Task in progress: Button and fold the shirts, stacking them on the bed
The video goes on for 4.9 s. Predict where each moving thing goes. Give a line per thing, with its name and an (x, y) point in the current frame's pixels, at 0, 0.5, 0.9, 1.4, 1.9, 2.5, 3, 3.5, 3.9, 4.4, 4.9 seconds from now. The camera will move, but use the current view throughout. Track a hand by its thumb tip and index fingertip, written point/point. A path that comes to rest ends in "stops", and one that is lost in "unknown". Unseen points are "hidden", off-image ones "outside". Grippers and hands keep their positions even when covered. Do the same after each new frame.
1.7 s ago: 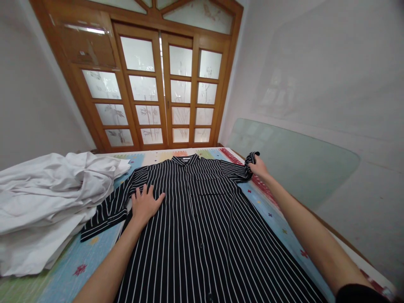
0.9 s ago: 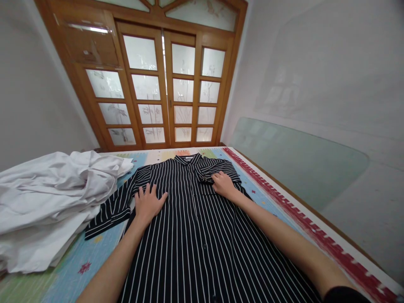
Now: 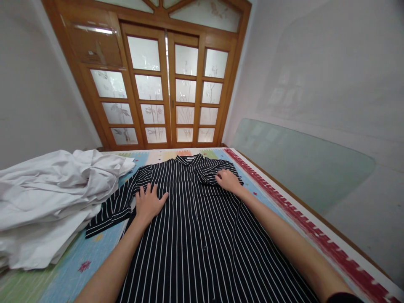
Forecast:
right hand: (217, 176)/(217, 178) (205, 173)/(204, 172) (197, 177)/(197, 177) (196, 177)/(198, 175) (199, 172)/(199, 173) (198, 178)/(209, 169) (198, 173)/(205, 167) (190, 182)/(190, 170) (192, 180)/(189, 174) stops

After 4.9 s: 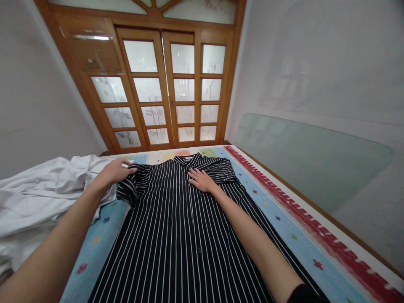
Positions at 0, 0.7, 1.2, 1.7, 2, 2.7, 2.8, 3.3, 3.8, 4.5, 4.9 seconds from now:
left hand: (136, 169)/(132, 168) (165, 183)/(160, 179) (165, 182)/(160, 179) (160, 184)/(157, 179) (159, 185)/(153, 180) (167, 192)/(162, 182) (167, 191)/(162, 181) (166, 190)/(160, 181) (165, 187)/(157, 180) (179, 178)/(172, 173) (177, 177)/(170, 172)
right hand: (189, 180)/(188, 174) (191, 175)/(192, 177) (190, 175)/(188, 173) (187, 180)/(189, 169) (187, 180)/(189, 172) (192, 179)/(197, 172) (197, 179)/(200, 173) (214, 183)/(218, 175) (217, 184)/(223, 176) (192, 181)/(193, 173) (191, 180)/(193, 173)

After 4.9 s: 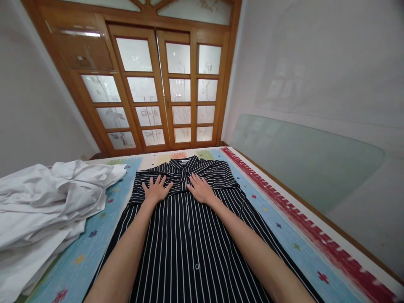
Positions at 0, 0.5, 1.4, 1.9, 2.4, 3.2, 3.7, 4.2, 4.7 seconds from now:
left hand: (172, 182)/(165, 176) (161, 180)/(152, 175) (179, 188)/(178, 184) (175, 202)/(172, 189) (172, 288)/(183, 251) (140, 273)/(141, 240) (177, 249)/(179, 220) outside/(187, 298) outside/(125, 276)
right hand: (187, 185)/(189, 177) (187, 186)/(188, 178) (187, 186)/(188, 178) (195, 203)/(196, 190) (213, 293)/(199, 254) (236, 228)/(240, 208) (194, 239)/(192, 215) outside/(200, 290) (265, 279)/(265, 250)

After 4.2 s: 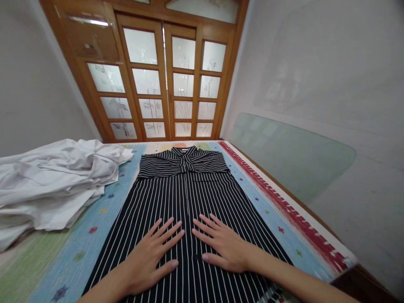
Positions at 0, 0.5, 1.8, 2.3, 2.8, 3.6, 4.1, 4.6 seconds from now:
black shirt with white stripes: (189, 205) (189, 205) (188, 208) (187, 205) (182, 228) (180, 206) stops
left hand: (174, 263)/(184, 232) (137, 243)/(139, 221) unknown
right hand: (205, 258)/(193, 229) (240, 231)/(243, 215) (284, 237)/(272, 230) (277, 213)/(274, 216) (280, 200)/(274, 204) (225, 158)/(223, 164) (222, 167)/(224, 171) (221, 172)/(220, 169)

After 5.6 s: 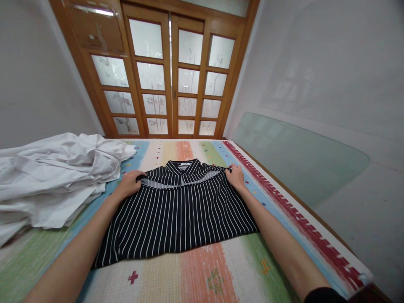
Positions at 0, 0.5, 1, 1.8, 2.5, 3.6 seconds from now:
left hand: (139, 182)/(146, 178) (143, 176)/(146, 175) (149, 171)/(150, 171) (162, 174)/(163, 172) (158, 169)/(157, 168) (132, 175)/(127, 179)
right hand: (229, 170)/(229, 168) (229, 174)/(233, 171) (236, 176)/(234, 171) (207, 174)/(207, 170) (209, 168)/(211, 169) (231, 170)/(229, 168)

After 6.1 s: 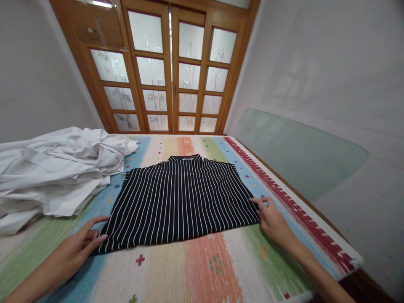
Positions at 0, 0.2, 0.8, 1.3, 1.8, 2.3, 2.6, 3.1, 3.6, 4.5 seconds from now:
right hand: (260, 209)/(249, 200) (261, 209)/(251, 200) (194, 215)/(189, 199) (223, 207)/(221, 189) (229, 206)/(228, 188) stops

